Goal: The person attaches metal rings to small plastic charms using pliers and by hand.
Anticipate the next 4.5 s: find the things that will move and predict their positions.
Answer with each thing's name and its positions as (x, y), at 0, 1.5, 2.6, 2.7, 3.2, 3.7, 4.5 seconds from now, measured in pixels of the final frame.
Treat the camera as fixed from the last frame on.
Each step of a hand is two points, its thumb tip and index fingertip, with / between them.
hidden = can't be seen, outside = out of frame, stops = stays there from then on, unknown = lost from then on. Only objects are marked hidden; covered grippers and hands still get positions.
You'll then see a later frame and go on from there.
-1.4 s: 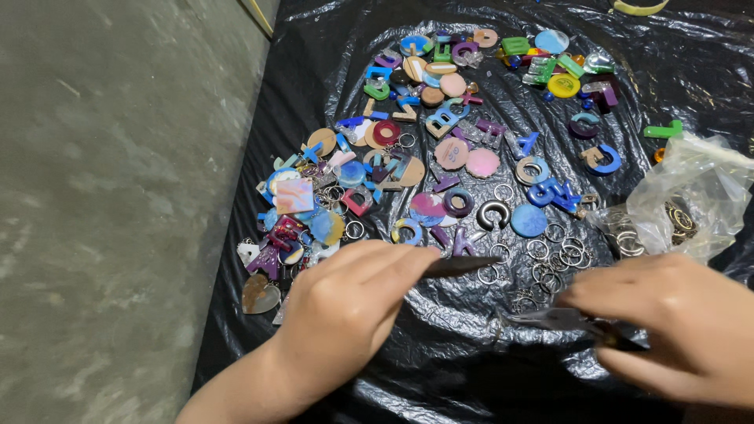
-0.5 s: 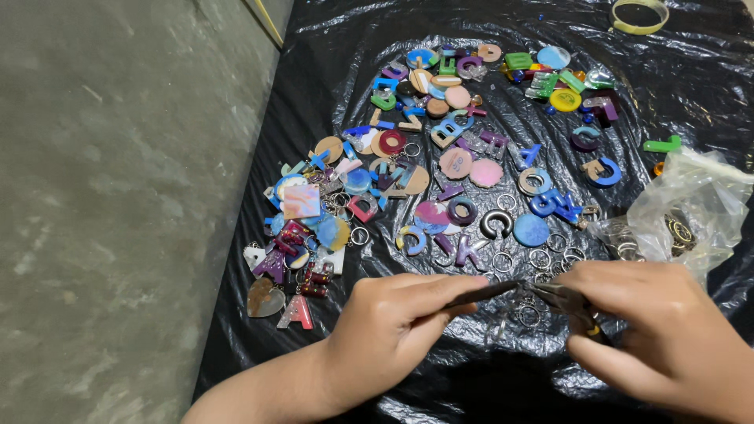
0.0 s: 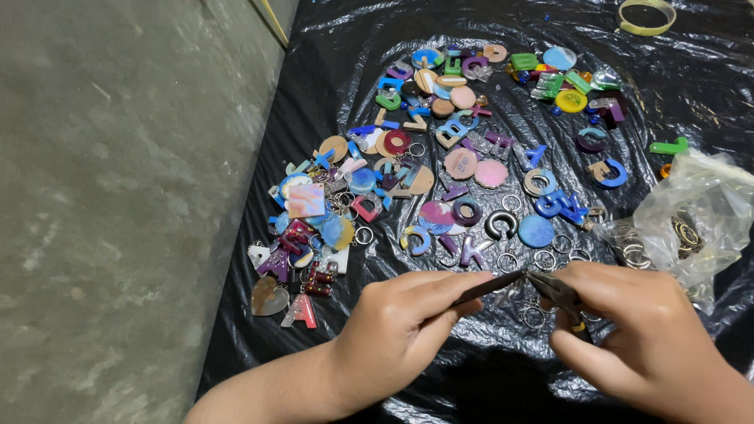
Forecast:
black-handled pliers: (485, 289) (466, 259) (445, 246) (446, 246) (441, 274) (440, 297) (436, 275)
pliers with black and yellow handles: (561, 296) (531, 272) (518, 262) (518, 260) (519, 271) (517, 284) (508, 268)
tiny metal jump ring: (525, 272) (503, 242) (483, 234) (483, 236) (477, 263) (475, 287) (469, 261)
left hand: (458, 304)/(486, 277) (419, 276)/(447, 253) (403, 246)/(417, 237) (405, 247)/(415, 241) (379, 299)/(407, 290) (393, 315)/(404, 316) (393, 300)/(403, 298)
right hand: (551, 319)/(557, 317) (528, 299)/(529, 272) (522, 294)/(523, 258) (535, 283)/(526, 261) (554, 257)/(558, 277) (544, 259)/(561, 279) (541, 253)/(554, 278)

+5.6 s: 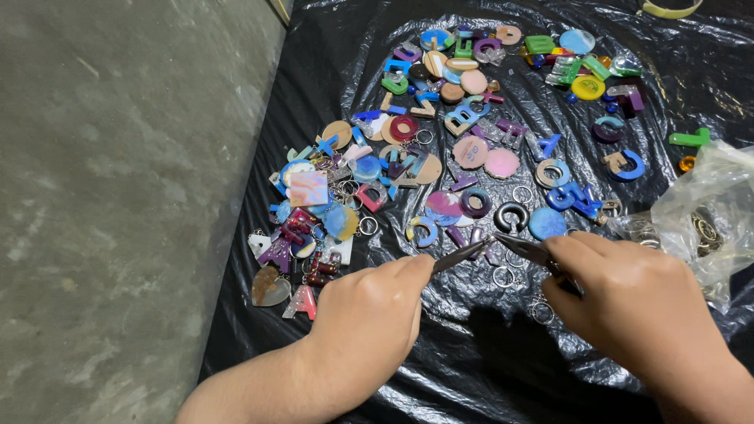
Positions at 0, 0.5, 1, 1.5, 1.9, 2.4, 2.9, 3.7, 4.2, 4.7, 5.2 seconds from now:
black-handled pliers: (452, 258) (474, 272) (485, 276) (490, 272) (493, 273) (492, 276) (494, 284) (506, 296) (527, 327) (528, 332) (529, 337)
pliers with black and yellow handles: (533, 252) (557, 248) (579, 248) (581, 241) (582, 243) (582, 247) (584, 247) (664, 264) (594, 350) (590, 355) (593, 362)
tiny metal jump ring: (491, 238) (508, 257) (530, 259) (532, 259) (535, 263) (532, 267) (537, 272) (548, 292) (570, 329) (564, 332) (562, 341)
left hand: (405, 288)/(421, 274) (428, 299)/(444, 288) (440, 300)/(465, 274) (446, 290)/(474, 271) (441, 296)/(478, 268) (442, 294)/(478, 272) (446, 302)/(475, 284) (487, 311)/(479, 303) (510, 337)/(508, 328) (515, 339)/(507, 335) (517, 342)/(501, 340)
right hand: (568, 273)/(571, 272) (513, 275)/(522, 244) (539, 259)/(534, 256) (541, 259)/(537, 266) (542, 263)/(532, 268) (536, 265)/(522, 262) (541, 271)/(527, 271) (613, 332)/(621, 305) (593, 374)/(618, 378) (592, 378)/(591, 381) (603, 390)/(592, 394)

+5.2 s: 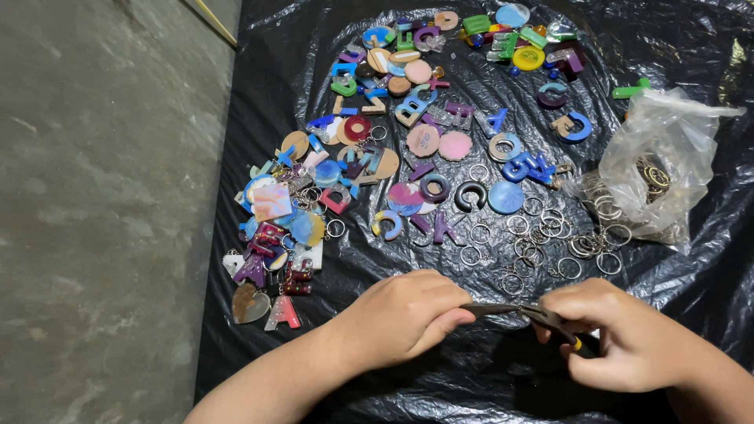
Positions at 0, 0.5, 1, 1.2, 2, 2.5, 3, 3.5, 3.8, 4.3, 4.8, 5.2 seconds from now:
black-handled pliers: (483, 309) (480, 306) (480, 306) (483, 307) (472, 291) (469, 296) (469, 294) (470, 291) (469, 280) stops
pliers with black and yellow handles: (553, 323) (549, 321) (549, 317) (539, 327) (551, 311) (550, 314) (547, 313) (546, 317) (543, 310) (543, 308) (543, 307) (540, 296)
tiny metal jump ring: (517, 307) (518, 307) (517, 304) (518, 305) (514, 286) (512, 291) (510, 293) (509, 295) (505, 283) (507, 279) (504, 282) (507, 271)
left hand: (469, 315)/(459, 316) (469, 314)/(456, 311) (468, 315)/(454, 316) (472, 316)/(455, 317) (460, 304)/(472, 301) (449, 301)/(466, 304) (447, 296)/(457, 299) (436, 270)/(445, 278) (432, 261)/(439, 277) (438, 278)/(439, 281) (443, 291)/(435, 291) (456, 309)/(442, 298)
right hand: (565, 348)/(555, 353) (558, 344)/(552, 352) (545, 333)/(566, 339) (544, 345)/(561, 349) (558, 341)/(565, 350) (558, 345)/(563, 352) (558, 347)/(563, 352) (561, 351)/(569, 356) (558, 346)/(571, 348) (558, 346)/(568, 347) (559, 347)/(567, 347) (550, 331)/(550, 327)

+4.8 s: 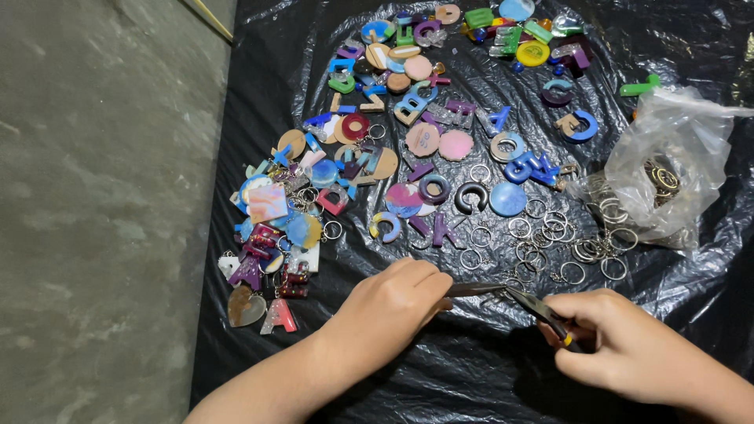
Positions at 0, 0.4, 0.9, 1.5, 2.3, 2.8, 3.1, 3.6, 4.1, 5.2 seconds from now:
pliers with black and yellow handles: (544, 313) (541, 302) (542, 301) (542, 303) (544, 305) (546, 307) (551, 304) (543, 301) (542, 301) (558, 278)
tiny metal jump ring: (504, 287) (507, 276) (512, 274) (515, 276) (515, 282) (515, 285) (515, 287) (512, 277) (512, 276) hidden
left hand: (441, 298)/(432, 298) (454, 315)/(440, 304) (460, 310)/(457, 299) (465, 309)/(461, 300) (466, 313)/(452, 310) (466, 314)/(450, 314) (466, 319)/(450, 314) (462, 310)/(454, 302) (463, 304)/(451, 301) (446, 301)/(440, 291)
right hand: (560, 354)/(568, 355) (551, 338)/(551, 334) (547, 336)/(552, 336) (547, 337)/(549, 337) (548, 335)/(555, 339) (546, 326)/(562, 331) (550, 322)/(570, 321) (547, 333)/(553, 335) (546, 333)/(553, 335) (552, 310)/(564, 313)

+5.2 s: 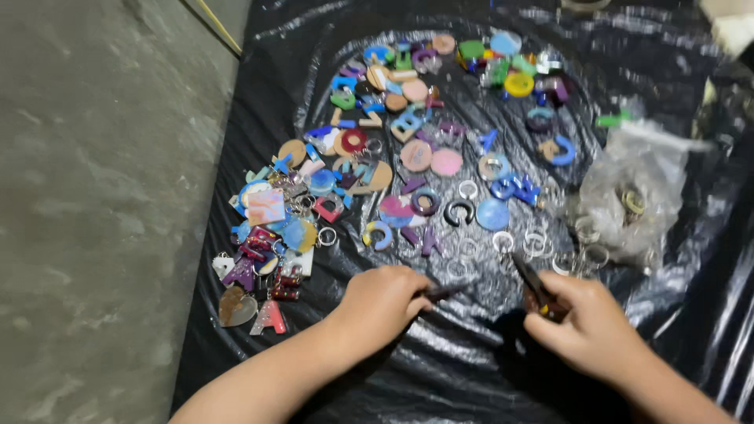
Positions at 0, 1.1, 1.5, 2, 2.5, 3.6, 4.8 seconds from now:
green and clear letter E charm: (494, 73) (494, 73) (494, 73) (494, 73) (494, 73) (503, 68) (482, 271)
blue and cream letter B charm: (404, 125) (408, 125) (399, 139) (405, 133) hidden (406, 139) (406, 139)
pink scalloped disc with lettering: (416, 155) (426, 168) (434, 182) stops
left hand: (431, 306)/(427, 297) (440, 170)/(421, 134) (392, 128)/(386, 115) (379, 142)/(421, 120) (403, 131)/(417, 124) (508, 90)/(516, 66) (476, 271)/(478, 243)
right hand: (530, 317)/(541, 320) (533, 316)/(540, 315) (535, 315)/(544, 315) (536, 316)/(544, 315) (535, 317)/(544, 316) (538, 320)/(543, 319) (542, 305)/(555, 306)

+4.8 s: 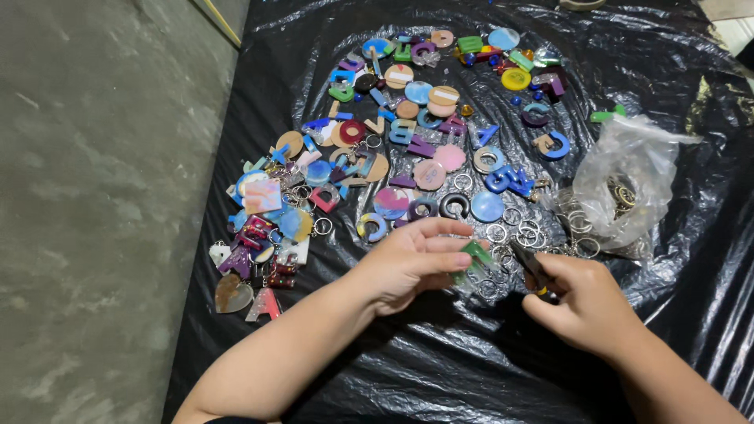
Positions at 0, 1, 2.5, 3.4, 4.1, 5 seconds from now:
pliers with black and yellow handles: (534, 270) (520, 276) (520, 277) (522, 277) (542, 272) (544, 292)
green and clear letter E charm: (474, 260) (466, 267) (469, 275) (467, 272) (466, 271) (486, 299)
left hand: (468, 260)/(471, 233) (461, 272)/(467, 243) (464, 276)/(476, 252) (455, 266)/(461, 249) (459, 264)/(465, 253) (479, 290)/(487, 281)
right hand: (533, 296)/(545, 297) (519, 299)/(531, 296) (534, 286)/(545, 292) (535, 287)/(545, 290) (525, 294)/(521, 283) (511, 300)/(516, 295)

